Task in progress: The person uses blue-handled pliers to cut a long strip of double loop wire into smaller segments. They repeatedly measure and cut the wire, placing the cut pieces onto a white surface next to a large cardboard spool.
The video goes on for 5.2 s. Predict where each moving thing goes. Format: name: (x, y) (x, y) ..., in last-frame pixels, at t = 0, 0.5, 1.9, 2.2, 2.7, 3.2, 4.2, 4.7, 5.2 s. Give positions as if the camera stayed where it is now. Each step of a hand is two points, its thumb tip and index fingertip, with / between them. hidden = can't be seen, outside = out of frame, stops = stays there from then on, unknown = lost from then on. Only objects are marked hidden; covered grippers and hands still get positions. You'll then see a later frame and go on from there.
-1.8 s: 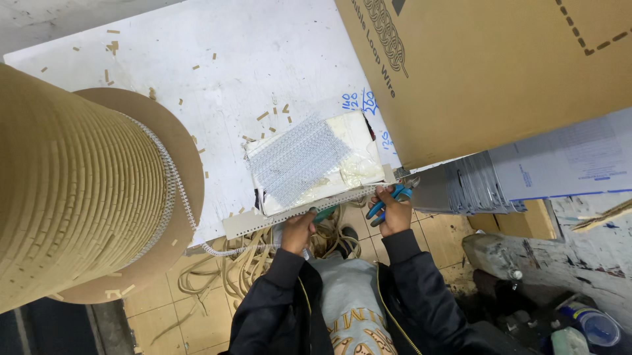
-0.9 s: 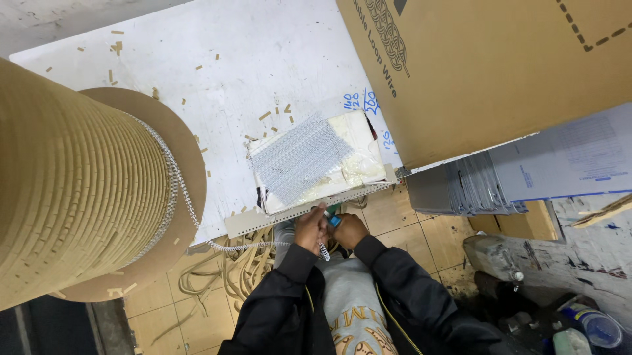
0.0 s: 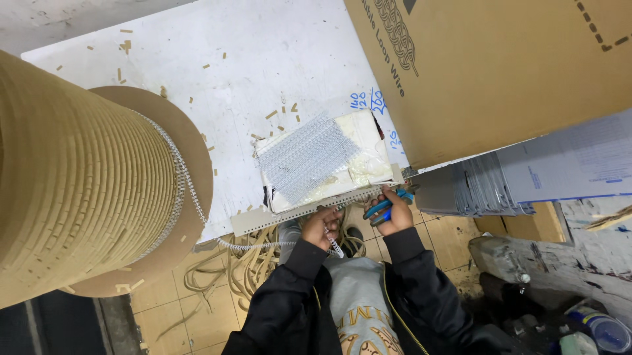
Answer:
blue-handled cutting pliers: (395, 198) (383, 185) (404, 190) (401, 191) (361, 219) (339, 219) (407, 200) (372, 182) (360, 176)
cut wire segment: (357, 196) (326, 191) hidden hidden hidden hidden hidden hidden hidden
cut wire segment: hidden hidden hidden hidden hidden hidden (368, 204) (332, 185) (324, 177)
left hand: (333, 208)/(336, 209) (305, 205)/(301, 194) (340, 232)/(338, 238) (323, 218)/(324, 226) (324, 211)/(333, 215) (328, 205)/(335, 213) (339, 220)/(341, 211) (307, 207)/(307, 197) (306, 202)/(308, 189)
right hand: (384, 185)/(383, 192) (364, 185)/(359, 175) (386, 185)/(391, 188) (383, 186)/(391, 189) (349, 219)/(352, 225) (332, 226)/(337, 225) (391, 192)/(391, 197) (355, 179)/(351, 172) (344, 177)/(343, 165)

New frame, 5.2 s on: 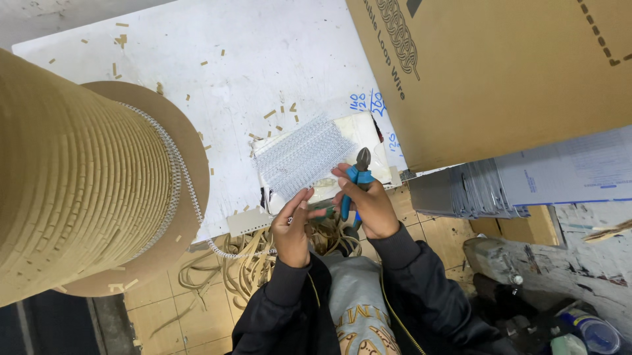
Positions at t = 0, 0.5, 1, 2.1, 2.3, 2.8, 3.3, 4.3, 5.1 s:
blue-handled cutting pliers: (357, 177) (360, 188) (346, 185) (345, 245) (339, 239) (310, 223) (309, 225) (315, 220) (341, 217)
long strip of double loop wire: (229, 255) (227, 255) (230, 258) (290, 249) (290, 241) (289, 227) (288, 229) (295, 226) (294, 210)
small bunch of cut wire segments: hidden hidden hidden (267, 119) (275, 126) (268, 118) (229, 111) (252, 112) hidden
left hand: (302, 203)/(304, 190) (312, 218)/(319, 206) (307, 214)/(310, 195) (250, 149)/(247, 128) (244, 150)/(252, 113) (268, 127)/(263, 121) (234, 106)/(242, 100) (258, 121)/(252, 129) (327, 173)/(292, 118)
right hand: (341, 179)/(340, 166) (344, 191)/(339, 180) (330, 189)/(326, 172) (326, 259)/(323, 255) (321, 254)/(319, 250) (293, 236)/(292, 229) (292, 240)/(292, 232) (299, 235)/(300, 229) (322, 207)/(320, 211)

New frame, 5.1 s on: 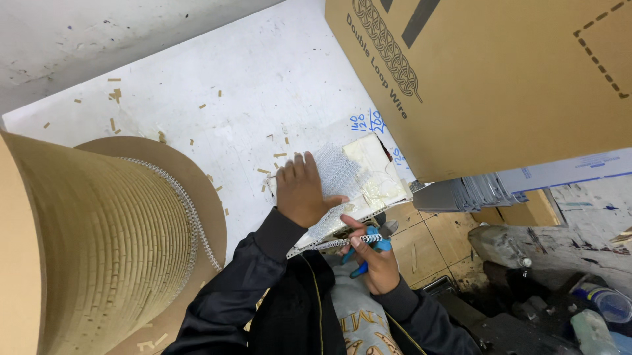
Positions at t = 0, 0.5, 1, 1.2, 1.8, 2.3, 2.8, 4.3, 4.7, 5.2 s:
blue-handled cutting pliers: (373, 245) (375, 236) (371, 235) (375, 239) (378, 239) (374, 235) (374, 232) (415, 227) (412, 211) (411, 212)
long strip of double loop wire: (326, 245) (351, 238) (347, 237) (348, 240) (323, 245) (336, 239) (348, 235) (308, 310) (283, 287) (347, 241)
large bundle of cut wire segments: (331, 182) (343, 186) (343, 191) (348, 195) (252, 213) (255, 113) (280, 107) (271, 110) stops
left hand: (347, 200)/(305, 152) (341, 208)/(332, 182) (346, 210)/(335, 191) (344, 217)/(339, 190) (237, 198)/(246, 181) (256, 131)/(245, 119) (300, 111)/(268, 88) (376, 287)/(363, 307) (371, 251)/(371, 263) (349, 251)/(347, 259)
right hand: (354, 238)/(351, 241) (358, 237)/(354, 237) (349, 237)/(346, 234) (357, 239)/(355, 237) (360, 238)/(356, 236) (359, 232)/(351, 230) (357, 231)/(348, 229) (400, 227)/(395, 227) (394, 208)/(396, 208) (393, 203)/(396, 204)

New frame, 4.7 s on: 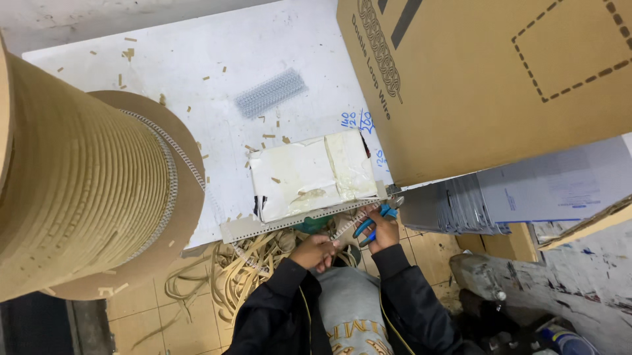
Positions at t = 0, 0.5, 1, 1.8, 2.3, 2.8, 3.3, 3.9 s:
blue-handled cutting pliers: (383, 213) (383, 215) (384, 211) (381, 209) (337, 230) (327, 233) (382, 212) (378, 205)
long strip of double loop wire: (247, 260) (318, 232) (310, 222) (306, 222) (249, 254) (240, 255) (255, 252) (240, 250)
cut wire segment: hidden hidden hidden hidden hidden hidden (346, 209) (328, 209)
left hand: (337, 243)/(335, 255) (318, 241)/(315, 249) (305, 229)/(309, 242) (308, 222)/(310, 237) (313, 224)/(322, 223) (318, 215)/(313, 231) (319, 217)/(320, 219) (297, 213)/(300, 205)
right hand: (366, 207)/(369, 208) (368, 203)/(370, 205) (368, 202)/(374, 204) (366, 200)/(367, 205) (329, 234)/(330, 234) (323, 238)/(328, 242) (372, 201)/(366, 207) (361, 198)/(362, 200)

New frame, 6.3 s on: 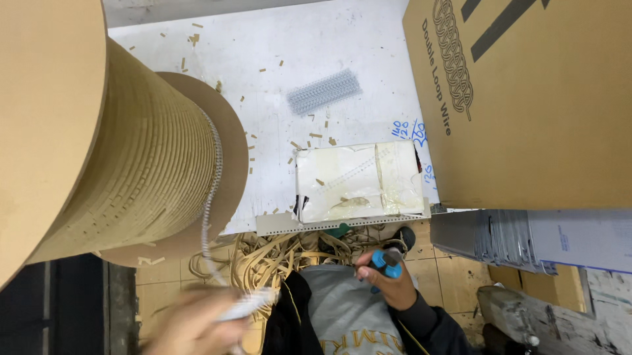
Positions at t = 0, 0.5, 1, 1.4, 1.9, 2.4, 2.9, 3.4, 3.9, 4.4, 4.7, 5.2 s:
blue-handled cutting pliers: (387, 263) (413, 249) (422, 230) (422, 231) (374, 249) (358, 240) (403, 239) (435, 232) (404, 188) (384, 220) (395, 241) (432, 229)
long strip of double loop wire: (210, 264) (258, 247) (255, 238) (249, 247) (255, 243) (253, 250) (254, 244) (253, 247) (250, 250) (251, 245) stops
cut wire segment: hidden hidden hidden hidden hidden hidden (385, 222) (387, 231) (354, 187) (350, 179) stops
left hand: (282, 316)/(271, 324) (373, 261)/(369, 279) (346, 239)/(341, 255) (341, 226)/(344, 247) (344, 228)/(355, 238) (348, 226)/(349, 238) (356, 229)/(352, 230) (355, 239)/(358, 232) (329, 205)/(334, 196) (330, 209)/(358, 218) (369, 233)/(373, 252) (345, 245)/(338, 257)
right hand: (363, 270)/(360, 266) (395, 239)/(398, 242) (402, 217)/(405, 223) (405, 220)/(407, 226) (365, 245)/(368, 249) (352, 242)/(354, 245) (386, 233)/(387, 243) (416, 220)/(414, 225) (387, 184)/(380, 178) (353, 229)/(352, 222) (375, 236)/(377, 239) (415, 217)/(418, 221)

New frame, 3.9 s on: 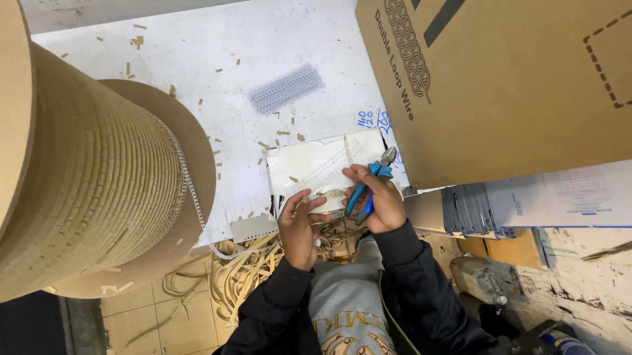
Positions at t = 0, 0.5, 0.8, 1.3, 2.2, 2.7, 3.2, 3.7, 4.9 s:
blue-handled cutting pliers: (376, 174) (361, 207) (373, 227) (406, 211) (337, 237) (335, 230) (352, 240) (393, 216) (388, 183)
cut wire segment: hidden hidden hidden hidden hidden hidden (362, 209) (354, 210) (334, 186)
left hand: (306, 200)/(309, 190) (307, 204)/(336, 209) (348, 222)/(354, 240) (325, 238)/(320, 251) (321, 221)/(327, 229) (324, 219)/(324, 227) (335, 217)/(331, 226) (329, 217)/(331, 221) (313, 202)/(314, 190)
right hand: (360, 171)/(352, 166) (332, 220)/(330, 214) (354, 225)/(356, 227) (389, 202)/(392, 205) (334, 243)/(336, 235) (332, 236)/(333, 236) (341, 237)/(351, 248) (382, 205)/(381, 212) (378, 178)/(363, 174)

